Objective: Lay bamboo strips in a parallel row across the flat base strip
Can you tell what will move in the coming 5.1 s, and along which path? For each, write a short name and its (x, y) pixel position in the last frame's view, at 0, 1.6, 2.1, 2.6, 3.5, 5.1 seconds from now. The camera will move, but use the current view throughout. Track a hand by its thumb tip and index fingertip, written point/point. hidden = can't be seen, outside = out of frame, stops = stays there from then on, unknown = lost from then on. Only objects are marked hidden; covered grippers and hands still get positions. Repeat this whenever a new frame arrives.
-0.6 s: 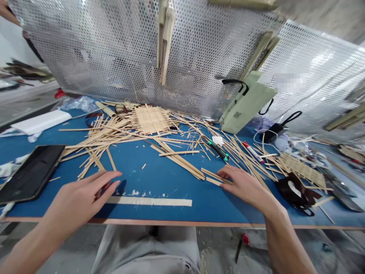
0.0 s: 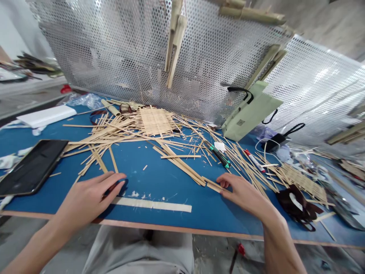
small bundle of bamboo strips: (213, 185) (219, 182) (217, 180) (223, 169) (177, 158) (180, 160)
right hand: (224, 190)/(218, 186) (230, 183)/(225, 178) (228, 187)/(225, 186) (221, 171)/(222, 172) (174, 167)/(173, 170) (291, 45)/(258, 60)

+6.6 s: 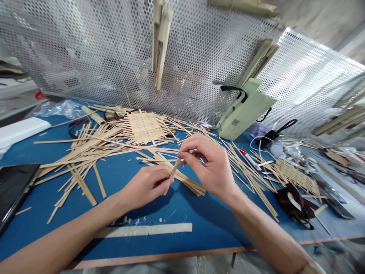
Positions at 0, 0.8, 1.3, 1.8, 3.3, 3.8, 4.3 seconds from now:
small bundle of bamboo strips: (172, 173) (158, 149) (170, 158) (164, 166) (131, 163) (127, 163) (130, 166)
thin bamboo strip: (176, 166) (178, 159) (174, 153) hidden hidden hidden hidden
left hand: (173, 178)/(168, 190) (158, 158)/(163, 161) (169, 167)/(177, 166) (169, 171)/(164, 182) (139, 158)/(140, 155) stops
right hand: (183, 153)/(180, 157) (197, 129)/(196, 133) (182, 136)/(179, 140) (165, 160)/(158, 149) unknown

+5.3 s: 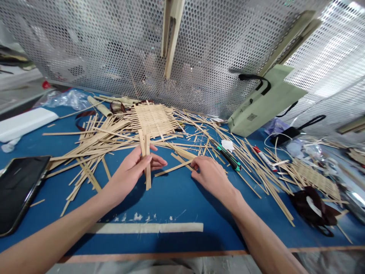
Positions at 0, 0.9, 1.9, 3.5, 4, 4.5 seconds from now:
small bundle of bamboo strips: (147, 159) (145, 154) (143, 153) (134, 148) (133, 149) (138, 151)
left hand: (154, 153)/(155, 150) (158, 156)/(159, 158) (152, 155)/(156, 157) (146, 146)/(149, 153) (144, 148)/(149, 152) (148, 150)/(150, 152)
right hand: (197, 171)/(194, 171) (200, 164)/(199, 162) (201, 165)/(203, 166) unknown

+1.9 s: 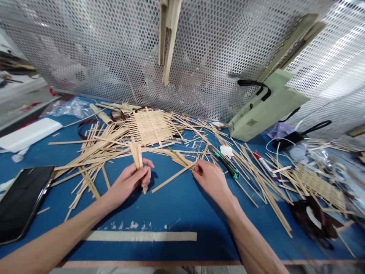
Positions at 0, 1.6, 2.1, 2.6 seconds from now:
small bundle of bamboo strips: (139, 164) (129, 162) (129, 161) (133, 164)
thin bamboo strip: (174, 177) (169, 185) (169, 185) hidden
left hand: (148, 166)/(152, 167) (140, 160)/(144, 165) (139, 161)/(144, 164) (143, 162)/(145, 164)

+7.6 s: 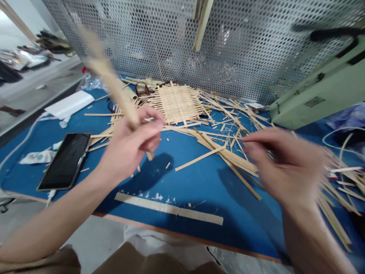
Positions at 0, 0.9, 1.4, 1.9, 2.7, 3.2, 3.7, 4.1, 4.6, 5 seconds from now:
small bundle of bamboo strips: hidden (176, 155) (184, 162) (187, 163) (188, 161) (192, 154) (185, 157) (169, 156) (169, 158) (170, 161)
thin bamboo strip: (201, 158) (193, 163) (189, 165) (187, 166) (190, 164) hidden hidden hidden hidden hidden

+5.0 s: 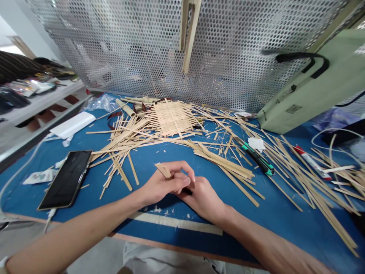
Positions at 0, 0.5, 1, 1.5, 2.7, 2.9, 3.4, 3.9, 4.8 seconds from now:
small bundle of bamboo strips: (165, 172) (172, 173) (174, 161) (175, 162) (165, 162) (166, 163) (166, 163) (166, 162) (177, 169)
left hand: (191, 180)/(192, 183) (194, 176)/(197, 174) (181, 157)/(187, 154) (182, 156)/(184, 163) (173, 152)/(175, 150) (173, 152)/(175, 150) (174, 151)/(175, 151) (171, 151)/(175, 150) (186, 161)/(187, 160)
right hand: (177, 189)/(176, 195) (179, 187)/(178, 196) (179, 183)/(181, 192) (179, 183)/(181, 194) (231, 152)/(226, 149) (220, 160)/(217, 158) (221, 161)/(217, 154) (223, 163)/(219, 162) (178, 182)/(178, 183)

